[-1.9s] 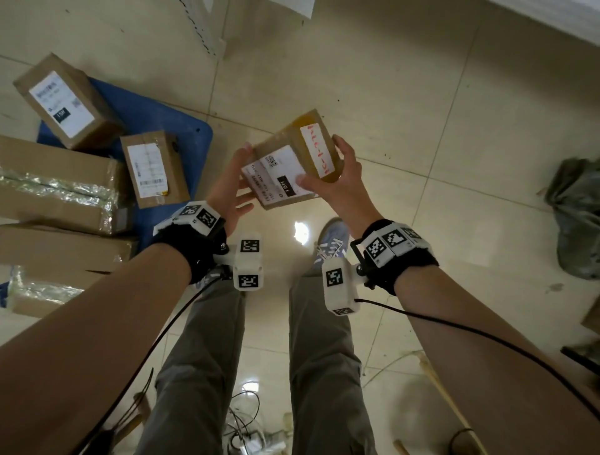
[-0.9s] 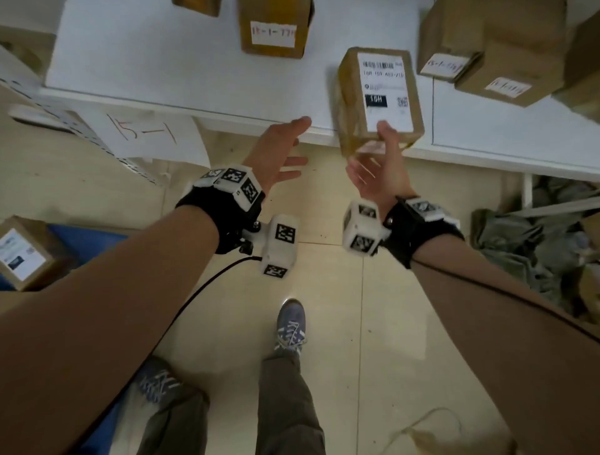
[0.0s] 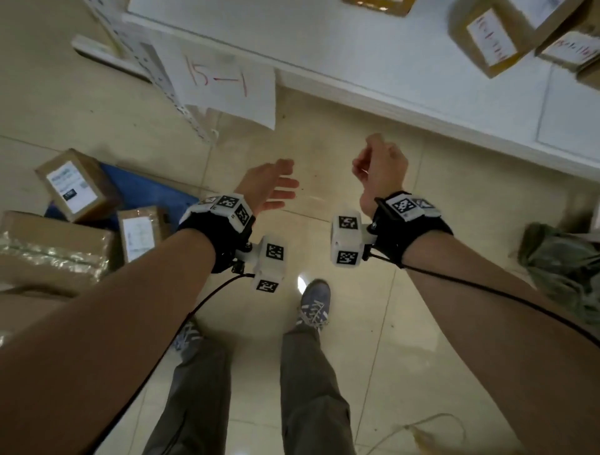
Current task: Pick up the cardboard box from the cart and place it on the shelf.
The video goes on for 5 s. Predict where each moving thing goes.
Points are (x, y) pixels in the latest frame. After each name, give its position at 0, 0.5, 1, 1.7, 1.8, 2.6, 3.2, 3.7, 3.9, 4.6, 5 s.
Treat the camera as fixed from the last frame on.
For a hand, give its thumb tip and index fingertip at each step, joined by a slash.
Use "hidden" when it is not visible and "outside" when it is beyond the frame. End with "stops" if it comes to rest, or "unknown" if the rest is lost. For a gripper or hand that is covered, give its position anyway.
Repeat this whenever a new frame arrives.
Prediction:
long cardboard box with 15H label: (28, 310) (28, 310) (28, 310) (49, 318) (45, 320) (90, 273) (190, 260) (248, 258) (255, 256) (290, 256) (334, 249)
left hand: (293, 162)/(296, 174) (139, 251)/(148, 258) (58, 302)/(66, 305) outside outside outside (105, 225)/(118, 237) (184, 221)/(190, 212) (201, 223)/(212, 218) (270, 241)/(279, 250) (335, 196)/(347, 227)
right hand: (366, 142)/(370, 149) (209, 233)/(209, 235) (123, 265)/(108, 282) (62, 310)/(84, 312) (63, 311)/(85, 317) (119, 265)/(138, 274) (239, 244)/(249, 240) (286, 270)/(287, 277) (292, 270)/(284, 277) (307, 265)/(294, 274) (360, 255)/(341, 255)

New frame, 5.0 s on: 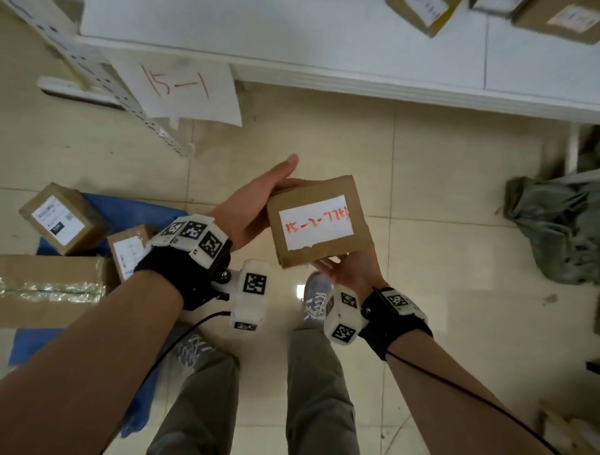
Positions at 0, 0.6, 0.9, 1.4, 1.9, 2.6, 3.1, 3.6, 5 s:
long cardboard box with 15H label: (319, 221) (406, 95) outside outside outside outside stops
left hand: (303, 161)/(322, 191) (387, 90)/(384, 105) outside outside outside (260, 25)/(273, 12) (166, 190)/(177, 188) (73, 340)/(84, 346) (14, 400)/(37, 415)
right hand: (345, 224)/(328, 228) (467, 91)/(422, 97) (458, 13)/(443, 21) outside outside (380, 1)/(383, 27) (255, 171)/(252, 174) (145, 276)/(142, 283) (63, 362)/(89, 348)

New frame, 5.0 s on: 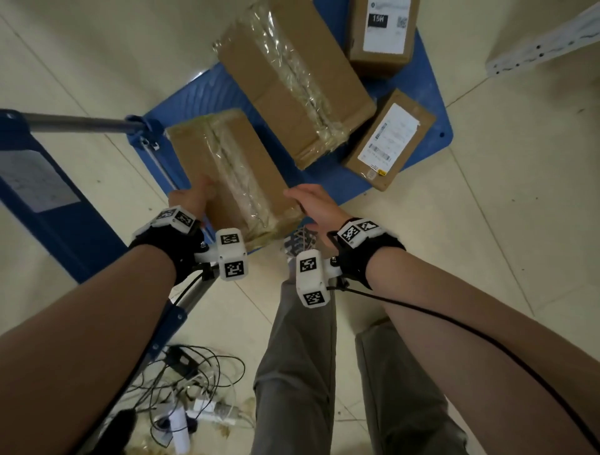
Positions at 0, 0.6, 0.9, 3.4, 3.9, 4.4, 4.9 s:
taped cardboard box labelled 15-3-7780: (234, 178) (487, 293) (571, 327) outside outside hidden hidden
left hand: (211, 174)/(192, 193) (312, 169)/(296, 208) (489, 208)/(423, 201) unknown
right hand: (284, 190)/(295, 190) (420, 200)/(406, 194) (540, 250)/(508, 259) outside unknown

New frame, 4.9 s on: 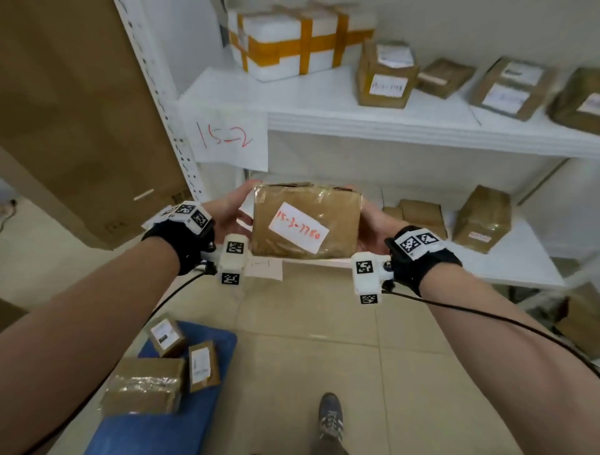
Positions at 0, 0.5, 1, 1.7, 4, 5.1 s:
taped cardboard box labelled 15-3-7780: (306, 221) (350, 85) outside outside hidden hidden
left hand: (269, 186)/(268, 214) outside/(285, 49) unknown
right hand: (337, 183)/(321, 215) outside/(377, 79) outside outside outside (182, 310)/(186, 309)

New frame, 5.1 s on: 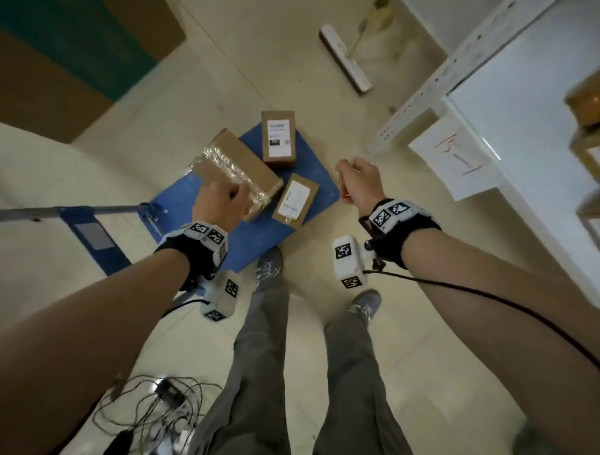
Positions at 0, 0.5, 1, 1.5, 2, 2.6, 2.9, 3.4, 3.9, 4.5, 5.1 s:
small cardboard box with Mi logo: (295, 201) (295, 201) (295, 201) (298, 215) (320, 230) (373, 254) (384, 263) (390, 266) (389, 266) (418, 281) outside
left hand: (245, 184)/(242, 213) (251, 218)/(250, 229) (276, 213)/(271, 211) (289, 233)/(278, 215) (318, 244)/(304, 220) (357, 245)/(355, 258) (352, 248)/(362, 264) (355, 242)/(355, 252) (381, 253)/(368, 250) (445, 280)/(425, 259) (505, 255)/(499, 254)
right hand: (338, 170)/(346, 178) (300, 212)/(302, 215) (298, 220)/(301, 223) (295, 223)/(296, 231) (318, 236)/(316, 243) (401, 257)/(387, 254) (403, 263)/(399, 260) (379, 275)/(402, 263) (386, 271)/(402, 267) (447, 273)/(420, 278) outside

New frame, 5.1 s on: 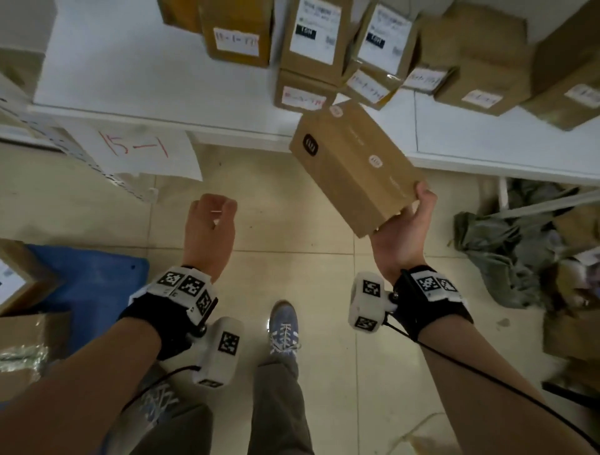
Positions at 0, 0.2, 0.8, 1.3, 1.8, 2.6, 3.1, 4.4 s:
small cardboard box with Mi logo: (356, 167) (425, 135) (449, 110) (437, 77) (433, 69) hidden hidden hidden
large cardboard box with shiny tape seam: (30, 352) (30, 352) (30, 352) (30, 352) (30, 352) (30, 352) (30, 352) (13, 346)
left hand: (228, 200)/(230, 202) (275, 178)/(273, 175) (351, 118)/(341, 73) (351, 125)/(346, 56) (355, 111)/(349, 47) (134, 318)/(130, 334) (39, 392)/(35, 412) outside
right hand: (417, 185)/(387, 178) (452, 174)/(425, 169) (445, 149)/(436, 152) (435, 119)/(433, 131) (398, 158)/(402, 156) (234, 267)/(235, 264) (132, 317)/(138, 316) (23, 363)/(29, 362)

